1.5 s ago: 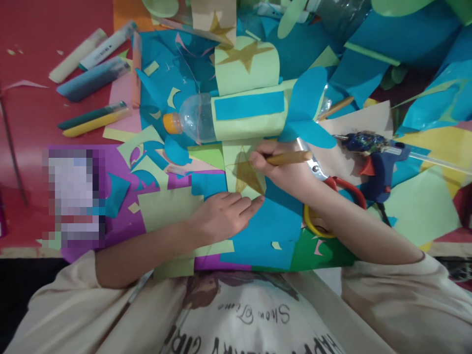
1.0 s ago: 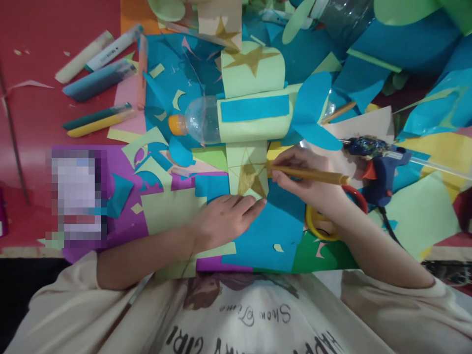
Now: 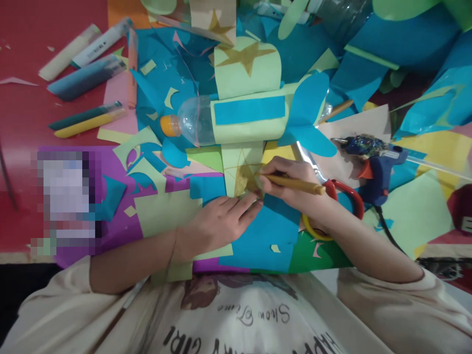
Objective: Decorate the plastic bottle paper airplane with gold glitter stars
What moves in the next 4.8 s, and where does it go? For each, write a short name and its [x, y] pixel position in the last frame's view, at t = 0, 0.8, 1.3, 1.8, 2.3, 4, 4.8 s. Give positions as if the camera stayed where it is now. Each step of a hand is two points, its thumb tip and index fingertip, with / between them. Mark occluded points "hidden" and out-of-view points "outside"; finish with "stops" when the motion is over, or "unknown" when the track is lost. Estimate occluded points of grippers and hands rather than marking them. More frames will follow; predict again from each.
gold marker: [291, 183] [295, 180] [304, 174] [286, 181] [286, 184] [436, 77] [355, 74]
left hand: [247, 211]/[259, 204] [247, 210]/[259, 204] [247, 212]/[259, 205] [247, 211]/[259, 204] [248, 211]/[260, 204] [161, 151]/[176, 149] [237, 193]/[234, 192]
right hand: [260, 176]/[267, 183] [262, 175]/[268, 182] [266, 165]/[262, 168] [263, 175]/[262, 179] [262, 177]/[264, 185] [346, 126]/[323, 133] [279, 197]/[264, 199]

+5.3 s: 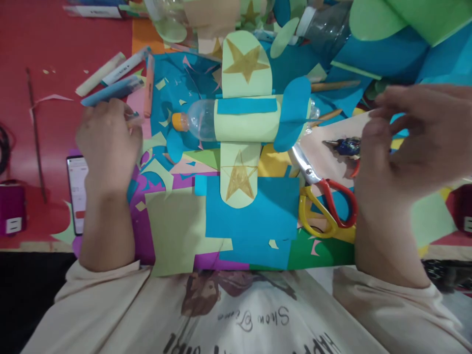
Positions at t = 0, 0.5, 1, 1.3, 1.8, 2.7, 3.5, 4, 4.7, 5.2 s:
yellow marker: [142, 142] [181, 156] [228, 174] [284, 187] [306, 163] [293, 171] [285, 174] [282, 174] [285, 173] [286, 173]
left hand: [138, 128]/[136, 115] [127, 99]/[123, 88] [206, 174]/[203, 175] [249, 190]/[248, 189] [209, 165]/[214, 164] [242, 195]/[249, 192] [241, 198]/[252, 197] stops
right hand: [367, 124]/[369, 93] [254, 201]/[245, 205] [237, 213]/[226, 189] [252, 186]/[251, 187] [277, 161]/[276, 166] [262, 169]/[268, 172] [259, 172]/[261, 173] [258, 172]/[259, 171] [261, 170]/[260, 171] [261, 169]/[262, 171]

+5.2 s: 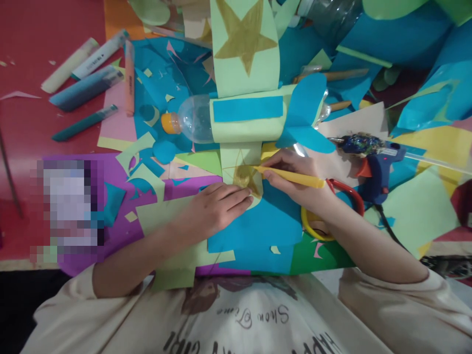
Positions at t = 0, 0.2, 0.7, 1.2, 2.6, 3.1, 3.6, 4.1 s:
plastic bottle paper airplane: [246, 118] [246, 118] [246, 118] [246, 118] [246, 118] [246, 118] [251, 128] [252, 123]
yellow marker: [289, 176] [291, 177] [292, 176] [291, 180] [280, 186] [305, 176] [299, 199] [286, 171]
left hand: [239, 204]/[252, 200] [239, 205]/[252, 200] [240, 205]/[251, 200] [241, 204]/[252, 200] [240, 204]/[252, 202] [226, 188]/[234, 184] [231, 180]/[234, 158] [229, 176]/[236, 149]
right hand: [261, 172]/[261, 173] [262, 173]/[264, 179] [265, 170]/[265, 175] [263, 172]/[266, 177] [256, 180]/[255, 179] [282, 166]/[260, 161] [276, 199]/[247, 171] [263, 171]/[262, 167]

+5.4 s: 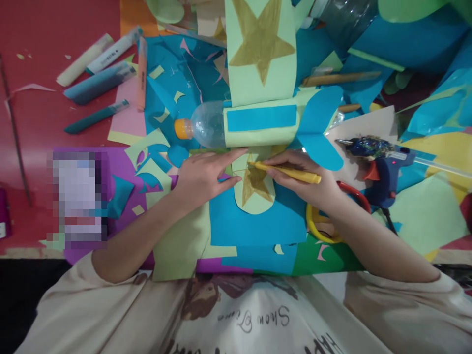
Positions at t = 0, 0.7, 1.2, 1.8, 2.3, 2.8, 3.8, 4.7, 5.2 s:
yellow marker: [286, 172] [286, 173] [287, 174] [286, 173] [287, 174] [284, 169] [291, 171] [296, 171] [303, 172]
right hand: [264, 171]/[260, 171] [264, 172]/[260, 172] [264, 173]/[260, 174] [266, 172]/[262, 173] [266, 172]/[264, 175] [267, 169]/[265, 167] [267, 168]/[268, 173] [268, 166]/[278, 174] [278, 165]/[275, 170]

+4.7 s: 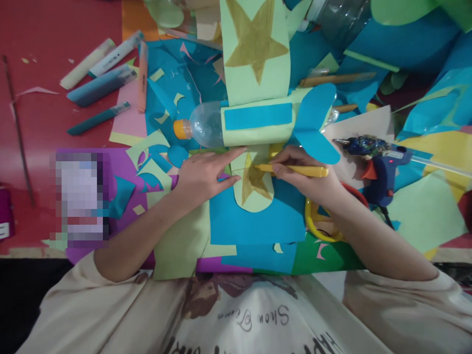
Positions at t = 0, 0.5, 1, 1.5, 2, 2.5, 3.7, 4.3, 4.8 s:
yellow marker: [294, 170] [301, 171] [297, 175] [265, 162] [263, 163] [265, 162] [272, 182] stops
left hand: [237, 173]/[241, 150] [238, 176]/[239, 160] [240, 201]/[240, 198] [239, 197]/[240, 199] [239, 197]/[241, 198] [239, 198]/[241, 198] [242, 203]/[244, 198] stops
right hand: [266, 165]/[276, 173] [276, 164]/[274, 169] [258, 172]/[267, 179] [237, 162]/[251, 170] [237, 163]/[251, 171] [239, 163]/[253, 171] [246, 179]/[250, 182] stops

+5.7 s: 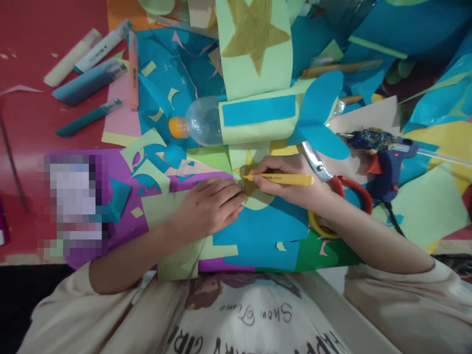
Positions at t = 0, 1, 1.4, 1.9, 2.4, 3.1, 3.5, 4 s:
yellow marker: [279, 179] [282, 173] [281, 177] [279, 179] [281, 173] [318, 162] [324, 166] [300, 162]
left hand: [244, 202]/[246, 197] [243, 202]/[245, 198] [243, 202]/[245, 197] [242, 202]/[246, 198] [243, 202]/[244, 199] [233, 198]/[237, 199] [186, 158]/[167, 170] [208, 170]/[203, 172]
right hand: [250, 177]/[257, 185] [253, 168]/[260, 174] [253, 177]/[264, 183] [249, 179]/[258, 185] [253, 171]/[260, 176] [277, 152]/[281, 169] [283, 158]/[282, 164] [292, 155]/[286, 162]

